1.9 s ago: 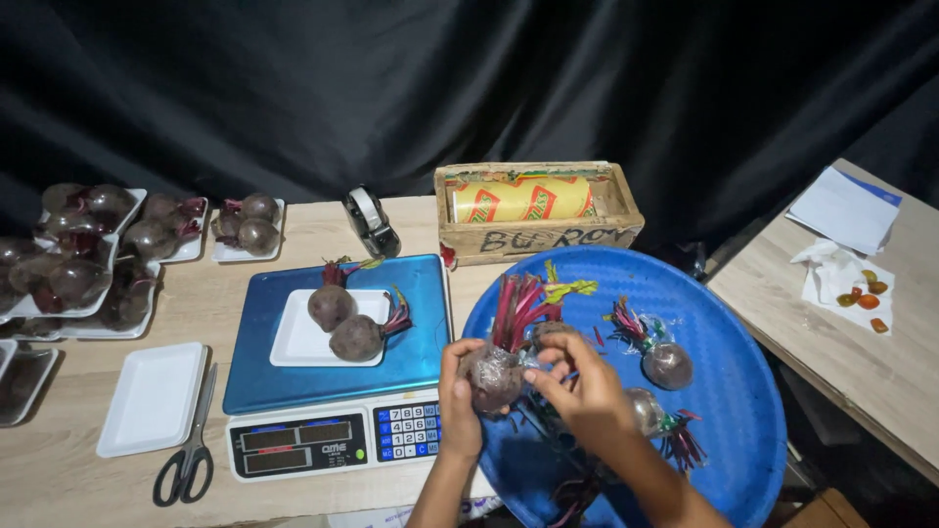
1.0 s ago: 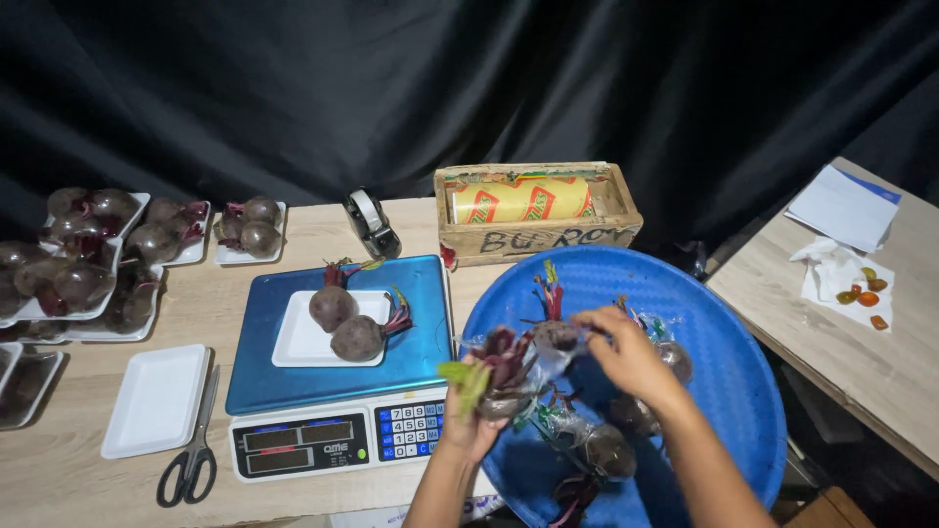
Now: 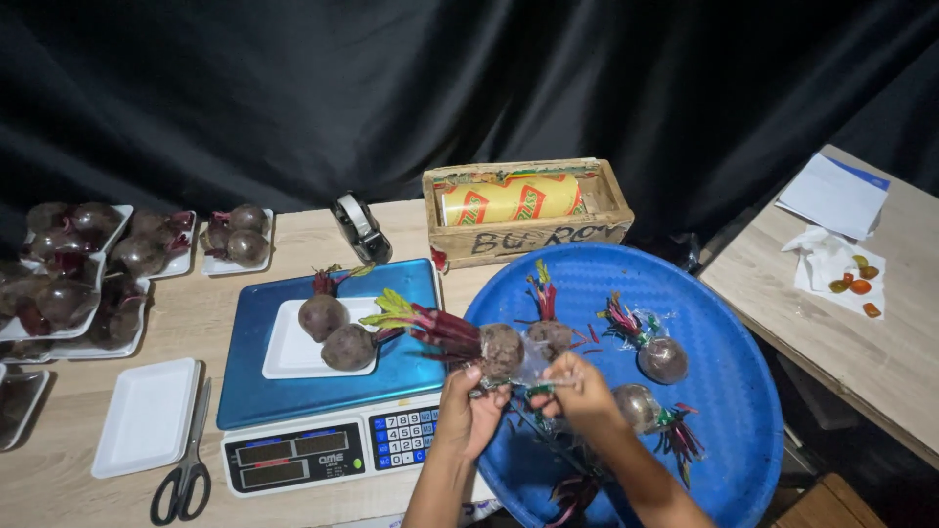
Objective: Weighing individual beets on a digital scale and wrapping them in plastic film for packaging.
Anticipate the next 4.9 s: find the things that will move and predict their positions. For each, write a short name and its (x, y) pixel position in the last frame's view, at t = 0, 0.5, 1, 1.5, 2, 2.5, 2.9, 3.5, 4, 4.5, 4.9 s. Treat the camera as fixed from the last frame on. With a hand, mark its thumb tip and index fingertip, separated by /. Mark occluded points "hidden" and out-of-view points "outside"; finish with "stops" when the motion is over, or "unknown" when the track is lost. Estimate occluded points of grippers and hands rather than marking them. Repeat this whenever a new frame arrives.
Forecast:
large beet with red stems and green leaves: (494, 348) (528, 369) (558, 363) (561, 360) (539, 355) (493, 360) (499, 372) (474, 359) (486, 363) (498, 378) (497, 387)
clear plastic beet wrapper: (528, 373) (538, 392) (541, 377) (515, 361) (559, 406) (618, 331) (620, 345) (623, 368) stops
dark-handled knife: hidden hidden hidden hidden hidden hidden hidden hidden (591, 342) (550, 392) (550, 395)
left hand: (483, 368)/(496, 369) (517, 377)/(511, 364) (532, 382)/(519, 380) (528, 391)/(526, 393) (553, 384)/(527, 337) (481, 375)/(486, 344) (497, 387)/(490, 341) (469, 368)/(469, 345) (486, 374)/(474, 330) (507, 387)/(497, 347) (496, 391)/(498, 360)
right hand: (551, 377)/(545, 379) (554, 384)/(557, 334) (555, 376)/(557, 353) (580, 363)/(565, 348) (567, 364)/(562, 344) (621, 347)/(617, 334) (585, 364)/(604, 339) (521, 437)/(525, 397) (595, 350)/(586, 309) (562, 402)/(556, 325) (556, 404)/(553, 333)

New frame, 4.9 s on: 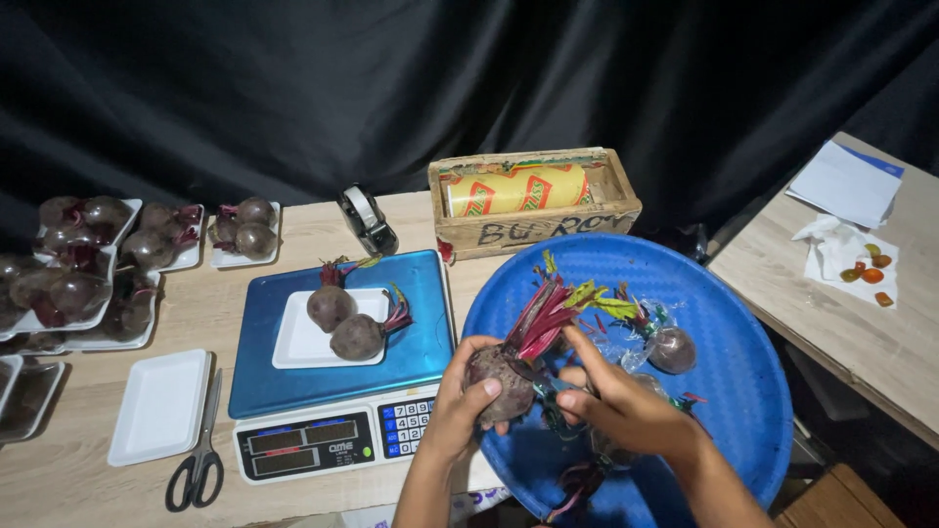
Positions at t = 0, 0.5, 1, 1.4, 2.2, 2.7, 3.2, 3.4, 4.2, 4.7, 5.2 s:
large beet with red stems and green leaves: (502, 378) (506, 382) (503, 379) (505, 386) (502, 383) (501, 383) (496, 380) (480, 365) (496, 363) (486, 364) (498, 377)
dark-handled knife: (555, 386) (551, 386) (569, 394) (557, 392) (560, 399) (554, 393) (558, 384) (584, 397) (546, 386) (575, 362) (547, 387)
left hand: (501, 382)/(502, 352) (506, 388)/(507, 353) (505, 386)/(501, 348) (513, 398)/(507, 356) (516, 403)/(499, 349) (520, 404)/(501, 348) (499, 397)/(491, 348) (501, 386)/(471, 333) (526, 386)/(486, 334) (460, 352)/(476, 340) (475, 355)/(498, 357)
right hand: (561, 395)/(558, 324) (557, 395)/(567, 328) (578, 406)/(567, 329) (567, 403)/(557, 344) (571, 408)/(561, 343) (559, 403)/(546, 370) (562, 393)/(551, 336) (587, 407)/(560, 344) (547, 400)/(529, 338) (580, 380)/(575, 332) (553, 401)/(550, 327)

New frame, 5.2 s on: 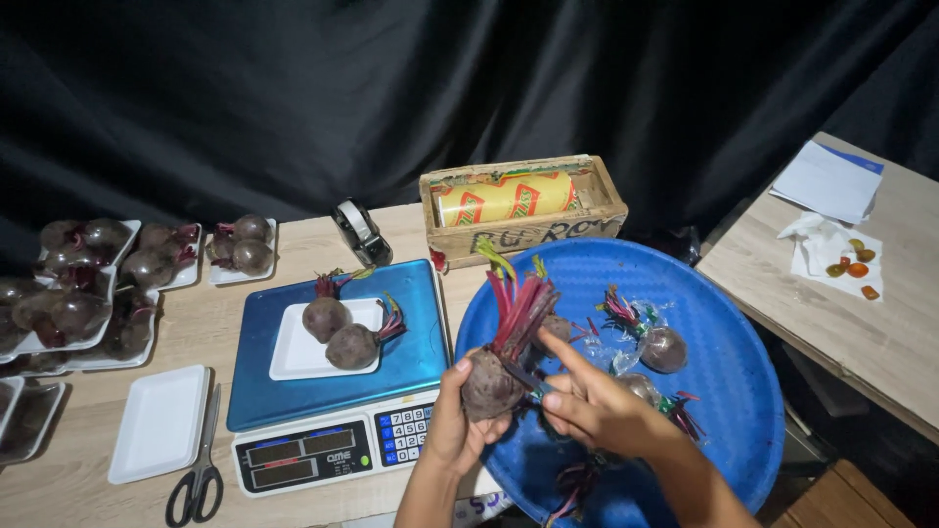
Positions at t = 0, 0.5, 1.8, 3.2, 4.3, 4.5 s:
dark-handled knife: (538, 387) (535, 384) (558, 388) (598, 368) (532, 407) (533, 407)
left hand: (468, 359)/(491, 360) (467, 364)/(495, 359) (460, 359)/(520, 382) (471, 363)/(517, 366) (505, 385)/(504, 356) (494, 390)/(500, 350)
right hand: (543, 399)/(539, 329) (536, 395)/(538, 331) (569, 397)/(542, 358) (579, 375)/(576, 320) (531, 416)/(527, 354) (532, 418)/(531, 351)

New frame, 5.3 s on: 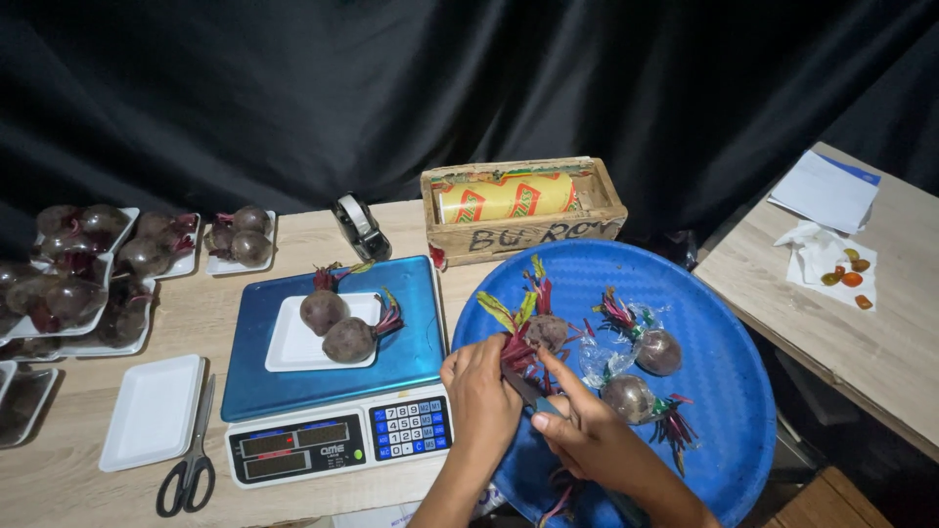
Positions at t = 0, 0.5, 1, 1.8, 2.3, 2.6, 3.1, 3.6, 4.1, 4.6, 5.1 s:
large beet with red stems and green leaves: (514, 370) (520, 408) (527, 392) (546, 421) (521, 411) (510, 404) (513, 397) (531, 396) (524, 397) (520, 395) (519, 382)
dark-handled knife: (543, 406) (591, 434) (578, 415) (629, 464) (576, 451) (561, 445) (557, 446) (603, 421) (581, 427) (573, 434) (568, 466)
left hand: (499, 381)/(505, 340) (518, 372)/(520, 349) (512, 349)/(507, 341) (542, 395)/(545, 371) (519, 384)/(523, 372) (511, 380)/(516, 369) (519, 375)/(526, 360) (535, 369)/(534, 351) (540, 378)/(530, 351) (536, 374)/(525, 350) (536, 374)/(526, 358)
right hand: (534, 413)/(538, 343) (563, 388)/(542, 346) (547, 404)/(550, 367) (598, 399)/(586, 345) (551, 401)/(536, 355) (539, 388)/(532, 347) (536, 379)/(528, 356) (574, 350)/(580, 362) (561, 378)/(538, 333) (554, 384)/(535, 350) (548, 381)/(548, 357)

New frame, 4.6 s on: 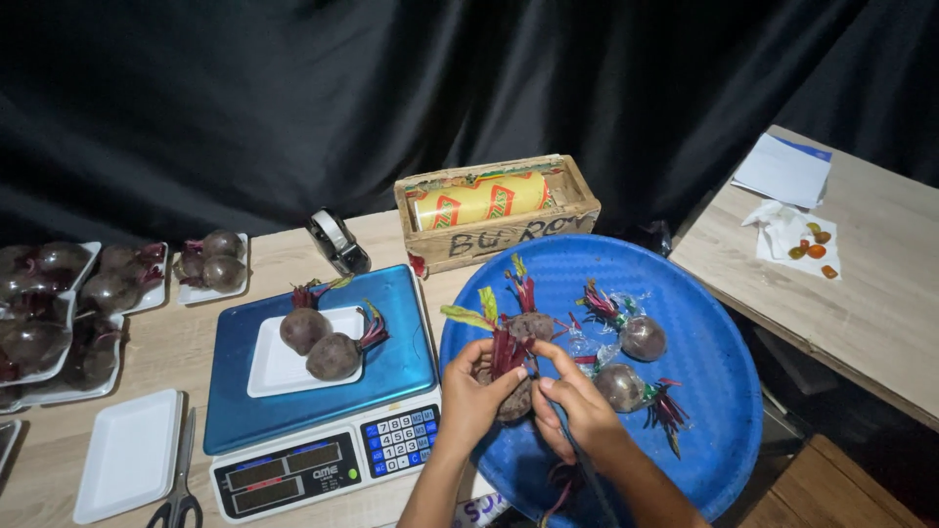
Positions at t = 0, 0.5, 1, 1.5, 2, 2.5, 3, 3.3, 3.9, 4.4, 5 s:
dark-handled knife: (566, 425) (565, 460) (592, 445) (571, 423) (570, 422) (565, 430) (565, 436) (568, 436) (568, 444) (574, 448) (586, 442)
left hand: (525, 370)/(512, 347) (525, 370)/(514, 355) (522, 369)/(515, 349) (511, 364)/(511, 348) (513, 361)/(510, 342) (519, 368)/(517, 347) (509, 364)/(514, 351) (508, 364)/(513, 351) (510, 366)/(520, 350) (509, 367)/(509, 342) (490, 349)/(491, 325)
right hand: (544, 377)/(522, 345) (538, 376)/(535, 352) (560, 365)/(573, 322) (548, 373)/(526, 336) (556, 369)/(534, 334) (546, 360)/(538, 337) (538, 364)/(515, 339) (535, 367)/(522, 344) (533, 369)/(521, 354) (529, 365)/(524, 354) (546, 356)/(553, 357)

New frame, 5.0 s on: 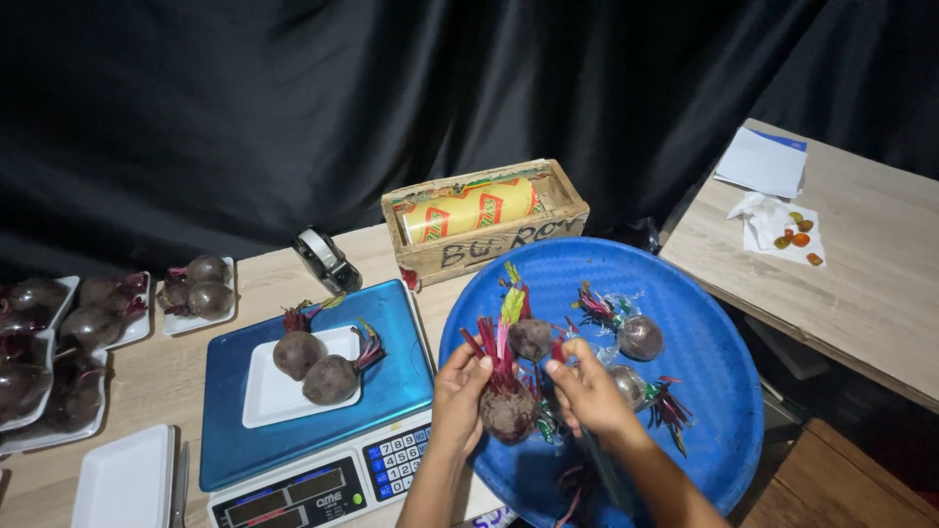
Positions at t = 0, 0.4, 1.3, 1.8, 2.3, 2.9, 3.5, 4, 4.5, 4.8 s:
large beet with red stems and green leaves: (508, 408) (513, 409) (523, 399) (520, 386) (526, 391) (525, 398) (527, 404) (521, 411) stops
dark-handled knife: (594, 447) (586, 452) (579, 442) (577, 450) (581, 454) (596, 436) (595, 433) (602, 435) (601, 428) (606, 427)
left hand: (492, 359)/(490, 335) (494, 356)/(495, 340) (514, 363)/(524, 350) (521, 364)/(523, 347) (527, 366)/(530, 352) (521, 366)/(530, 353) (528, 374)/(538, 363) (521, 374)/(536, 366) stops
right hand: (548, 363)/(555, 363) (548, 377)/(533, 388) (539, 365)/(525, 333) (538, 365)/(529, 340) (539, 352)/(529, 351) (538, 350)/(560, 395) (536, 347)/(536, 358) (538, 354)/(539, 379) (547, 347)/(541, 345) (554, 356)/(532, 330)

